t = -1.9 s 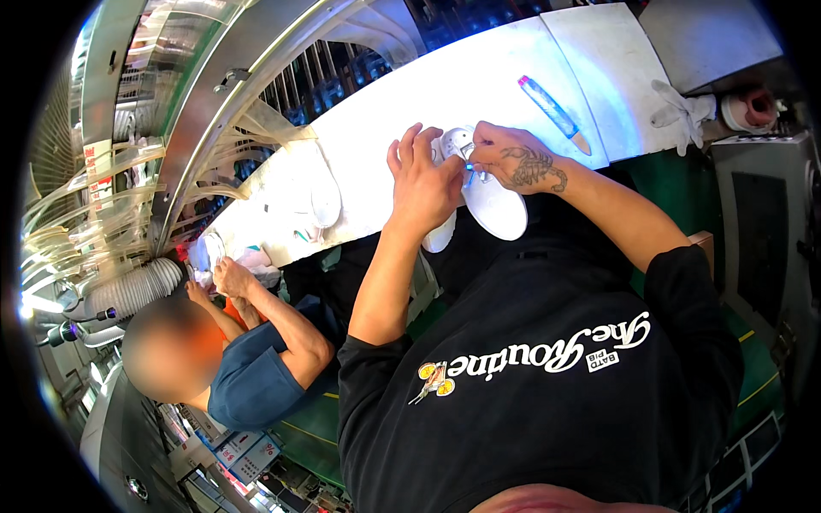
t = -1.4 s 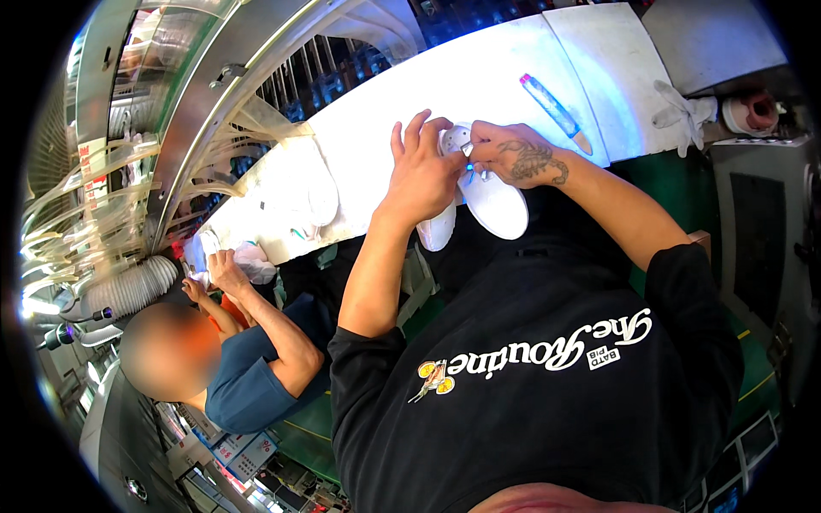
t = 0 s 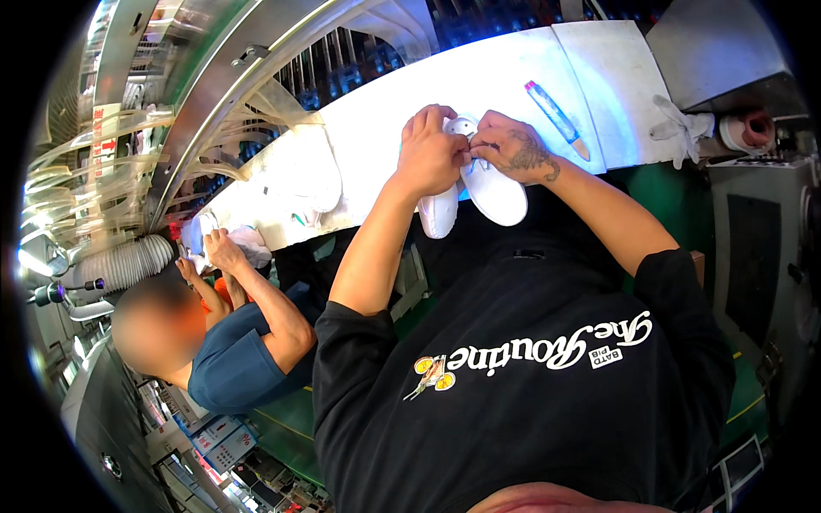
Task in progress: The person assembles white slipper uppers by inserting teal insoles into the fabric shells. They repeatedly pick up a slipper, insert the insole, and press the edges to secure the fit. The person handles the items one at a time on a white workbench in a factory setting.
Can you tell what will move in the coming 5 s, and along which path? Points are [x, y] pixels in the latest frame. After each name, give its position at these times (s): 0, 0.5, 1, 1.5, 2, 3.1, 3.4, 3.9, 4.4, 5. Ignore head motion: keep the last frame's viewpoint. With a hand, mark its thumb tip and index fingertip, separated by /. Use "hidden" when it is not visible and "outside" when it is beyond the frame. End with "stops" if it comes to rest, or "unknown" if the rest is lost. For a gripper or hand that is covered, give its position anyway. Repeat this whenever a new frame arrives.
white shoe upper on a last: [490, 182] [487, 176] [490, 183] [488, 184] [481, 188] [478, 180] [474, 186] [503, 239] [540, 229] [543, 240]
white sole with teal heel: [439, 208] [439, 208] [439, 208] [439, 208] [439, 208] [439, 208] [418, 189] [458, 193] [517, 213] [525, 211]
left hand: [462, 158]/[468, 150] [439, 153]/[425, 137] [458, 150]/[458, 142] [461, 163]/[461, 155] [459, 166]/[460, 161] [445, 192]/[427, 171] [435, 215]/[409, 200] [459, 200]/[456, 167] [520, 238]/[507, 225] [521, 242]/[506, 237]
right hand: [475, 153]/[475, 147] [490, 171]/[483, 161] [474, 155]/[480, 149] [479, 159]/[480, 153] [477, 166]/[479, 159] [502, 193]/[499, 165] [491, 243]/[486, 224] [511, 274]/[502, 255] [544, 225]/[550, 212] [534, 242]/[547, 231]

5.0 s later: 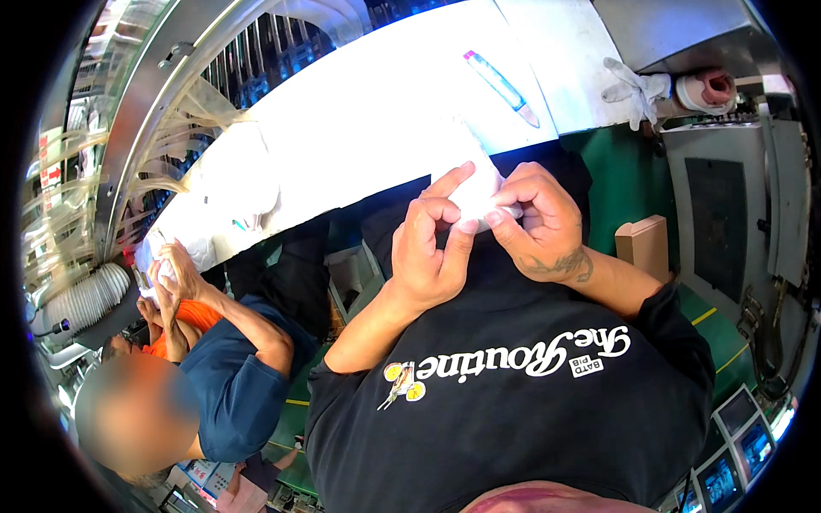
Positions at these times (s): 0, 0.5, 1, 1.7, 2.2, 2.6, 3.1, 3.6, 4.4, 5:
white shoe upper on a last: [496, 213] [495, 209] [476, 199] [483, 184] [494, 175] [508, 160] [515, 157] [523, 165] [488, 163] [438, 168]
white sole with teal heel: [468, 173] [467, 167] [457, 155] [464, 144] [469, 141] [480, 132] [485, 130] [509, 140] [506, 154] [462, 143]
left hand: [471, 219]/[454, 215] [465, 213]/[442, 205] [481, 222]/[454, 196] [491, 208]/[451, 189] [492, 195]/[456, 178] [501, 187]/[469, 169] [494, 184]/[473, 167] [503, 179]/[495, 113] [495, 187]/[471, 125] [438, 186]/[446, 152]
right hand: [486, 217]/[499, 203] [481, 215]/[500, 192] [494, 199]/[474, 164] [507, 184]/[489, 148] [515, 178]/[496, 147] [509, 165]/[512, 133] [513, 166]/[515, 135] [529, 174]/[525, 116] [533, 189]/[525, 133] [452, 217]/[470, 180]

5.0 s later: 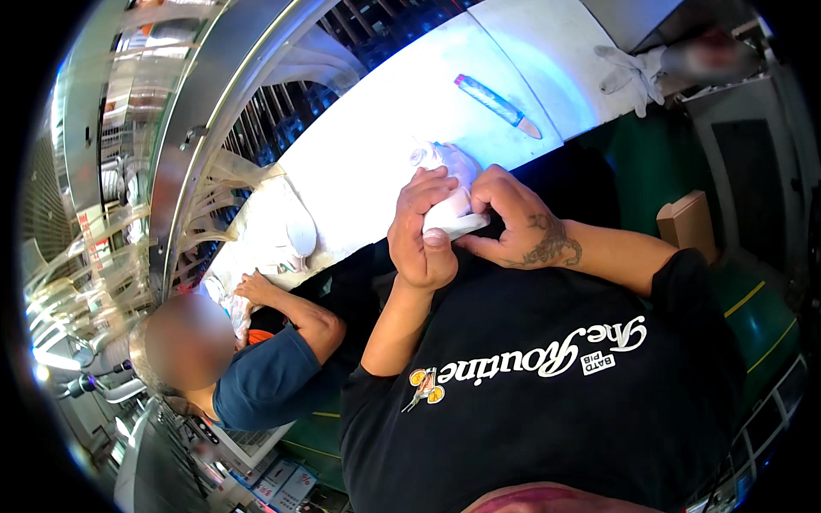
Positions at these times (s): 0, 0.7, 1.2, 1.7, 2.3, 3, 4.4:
white shoe upper on a last: [443, 203] [446, 216] [422, 185] [422, 181] [394, 187] [396, 171] [438, 191]
white sole with teal heel: [454, 181] [469, 156] [447, 170] [444, 154] [412, 160] [407, 148] [416, 133]
left hand: [436, 226]/[446, 188] [476, 244]/[456, 210] [417, 208]/[405, 188] [462, 219]/[422, 182] [407, 201]/[374, 175] [412, 188]/[380, 149] [440, 226]/[412, 200]
right hand: [468, 243]/[475, 209] [475, 248]/[473, 210] [437, 234]/[439, 203] [439, 228]/[451, 200] [414, 212]/[425, 175] [423, 192]/[429, 168] [387, 106]/[397, 106]

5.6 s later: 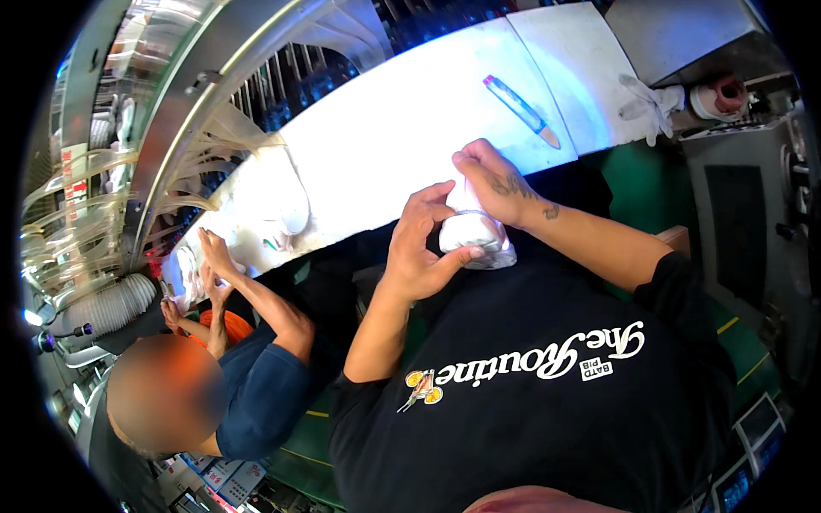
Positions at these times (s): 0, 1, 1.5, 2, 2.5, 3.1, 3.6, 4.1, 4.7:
white shoe upper on a last: [485, 246] [475, 224] [469, 214] [497, 220] [480, 201] [447, 193] [430, 204] [437, 192] [436, 203]
white sole with teal heel: [470, 218] [470, 199] [462, 196] [470, 224] [459, 202] [420, 208] [404, 217] [409, 211] [407, 221]
left hand: [474, 242]/[453, 208] [495, 251]/[457, 213] [480, 228]/[450, 186] [505, 265]/[442, 167] [495, 237]/[453, 167] [453, 241]/[409, 177] [445, 256]/[398, 190] [462, 265]/[398, 183] [425, 248]/[410, 197]
right hand: [457, 161]/[458, 153] [482, 247]/[481, 198] [476, 237]/[474, 174] [496, 249]/[461, 164] [483, 232]/[434, 137] [474, 236]/[446, 162] [447, 226]/[444, 205] [445, 232]/[438, 207] [443, 221]/[445, 178]

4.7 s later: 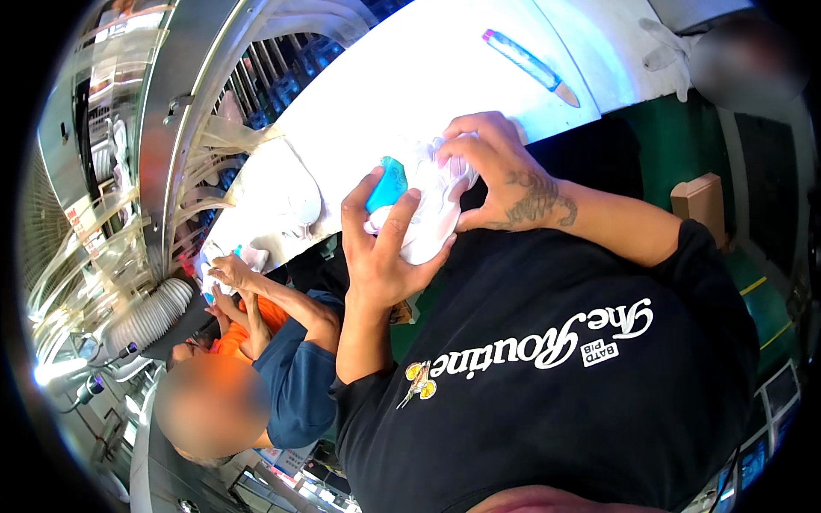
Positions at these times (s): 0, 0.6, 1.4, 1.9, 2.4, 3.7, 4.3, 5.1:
white shoe upper on a last: [444, 186] [423, 184] [429, 174] [432, 177] [441, 164] [454, 129] [459, 143] [469, 132]
white sole with teal heel: [414, 209] [395, 203] [405, 201] [409, 198] [405, 182] [432, 102] [438, 115] [451, 109]
blue scraper tool with pink end: [530, 67] [530, 67] [530, 67] [530, 67] [530, 67] [464, 82] [483, 104] [492, 52]
left hand: [438, 233]/[412, 186] [421, 225]/[381, 187] [420, 223]/[396, 186] [426, 218]/[404, 176] [452, 208]/[386, 163] [452, 150]/[409, 85] [445, 154]/[420, 102] [449, 151]/[422, 96]
right hand: [454, 202]/[449, 159] [436, 199]/[425, 159] [431, 200]/[422, 138] [434, 202]/[425, 138] [434, 201]/[430, 114] [440, 39]/[464, 58] [473, 61]/[491, 85] [442, 46]/[459, 47]

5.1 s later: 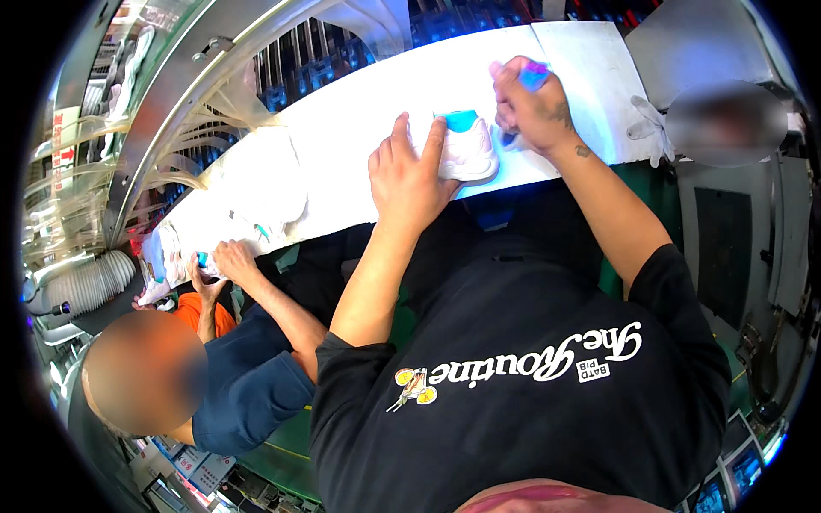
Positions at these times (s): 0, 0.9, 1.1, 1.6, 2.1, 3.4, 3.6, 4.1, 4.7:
white shoe upper on a last: [472, 165] [475, 173] [469, 179] [443, 197] [465, 164] [469, 203] [456, 197] [401, 193] [405, 149]
white sole with teal heel: [462, 141] [466, 150] [458, 156] [436, 171] [460, 144] [464, 170] [449, 166] [391, 162] [419, 167]
blue scraper tool with pink end: [522, 97] [531, 94] [527, 82] [533, 104] stops
left hand: [448, 180]/[442, 122] [466, 183]/[448, 137] [467, 184]/[440, 141] [454, 198]/[411, 153] [464, 182]/[438, 135] [473, 224]/[430, 118] [445, 212]/[424, 118] [365, 196]/[362, 132] [389, 178]/[365, 155]
right hand: [480, 82]/[489, 88] [505, 56]/[516, 75] [511, 88]/[523, 76] [459, 215]/[418, 133] [446, 189]/[458, 135] [477, 216]/[459, 110] [475, 210]/[447, 111] [409, 221]/[403, 112] [528, 115]/[536, 88]

